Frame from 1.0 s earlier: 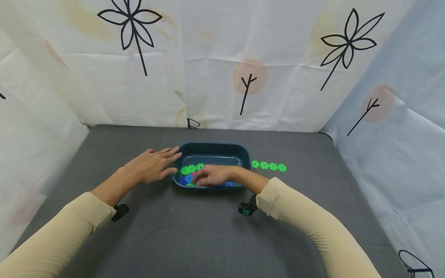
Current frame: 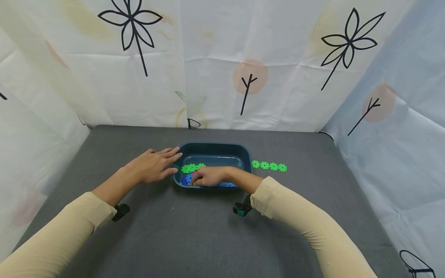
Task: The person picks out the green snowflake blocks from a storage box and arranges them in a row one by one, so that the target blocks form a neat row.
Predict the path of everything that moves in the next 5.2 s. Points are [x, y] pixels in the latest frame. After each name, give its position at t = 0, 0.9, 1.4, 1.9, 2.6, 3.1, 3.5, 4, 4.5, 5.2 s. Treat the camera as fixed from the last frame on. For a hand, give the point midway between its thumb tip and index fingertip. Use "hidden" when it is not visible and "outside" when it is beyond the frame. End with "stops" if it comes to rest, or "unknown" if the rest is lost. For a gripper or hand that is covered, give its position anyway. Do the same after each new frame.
green snowflake block: [193, 185] [198, 185] [224, 176] [261, 162] [293, 167] stops
right hand: [190, 187] [200, 188] [224, 176] [261, 161] [294, 165] [293, 166] [293, 166] [288, 159] [259, 142] [217, 157]

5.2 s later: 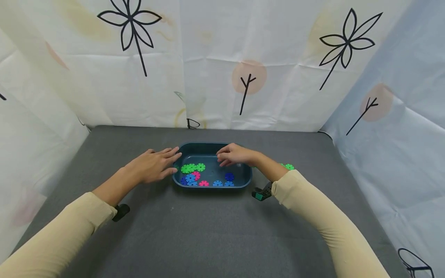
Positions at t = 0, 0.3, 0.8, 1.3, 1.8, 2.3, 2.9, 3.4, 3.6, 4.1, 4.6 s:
green snowflake block: [200, 167] [200, 167] [194, 167] [187, 169] [181, 176] [182, 177] [191, 180] [217, 170] [232, 165] [270, 157] [297, 163]
right hand: [216, 156] [207, 160] [196, 163] [189, 166] [180, 176] [180, 179] [188, 176] [217, 164] [232, 158] [273, 153] [300, 160]

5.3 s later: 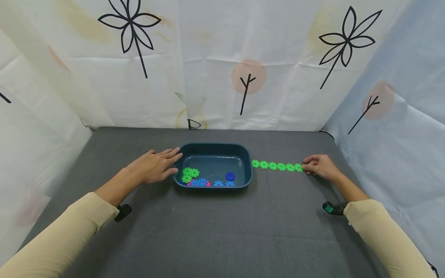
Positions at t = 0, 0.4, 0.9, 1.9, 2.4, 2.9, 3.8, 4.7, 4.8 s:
green snowflake block: [195, 173] [195, 173] [195, 173] [195, 173] [194, 175] [187, 179] [190, 176] [196, 180] [196, 179]
right hand: [303, 166] [301, 164] [275, 142] [205, 159] [191, 168] [186, 179] [184, 183] [189, 178] [189, 175]

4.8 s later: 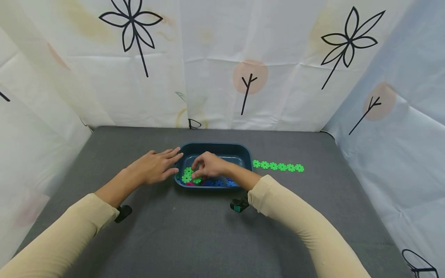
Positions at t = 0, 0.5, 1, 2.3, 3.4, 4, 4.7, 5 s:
green snowflake block: [197, 179] [206, 167] [230, 159] [304, 166] [308, 170] stops
right hand: [190, 175] [201, 162] [228, 153] [309, 163] [313, 163] [268, 140] [201, 161] [187, 170]

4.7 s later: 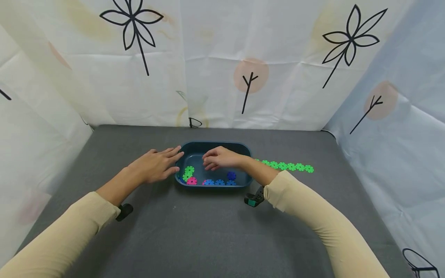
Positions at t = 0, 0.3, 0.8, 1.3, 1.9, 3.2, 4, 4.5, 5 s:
green snowflake block: [190, 170] [190, 170] [189, 172] [188, 172] [190, 172] [240, 153] [296, 150] [317, 164] [318, 170]
right hand: [202, 160] [188, 169] [181, 176] [180, 178] [184, 178] [242, 151] [299, 149] [322, 162] [323, 168]

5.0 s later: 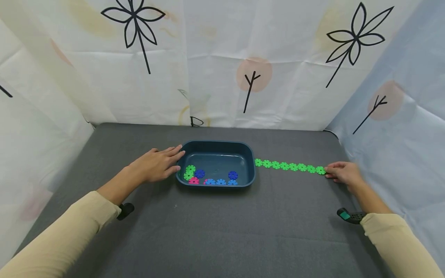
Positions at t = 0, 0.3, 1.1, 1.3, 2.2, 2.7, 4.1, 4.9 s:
right hand: [325, 169] [325, 168] [319, 158] [307, 146] [225, 140] [195, 155] [180, 176] [184, 177]

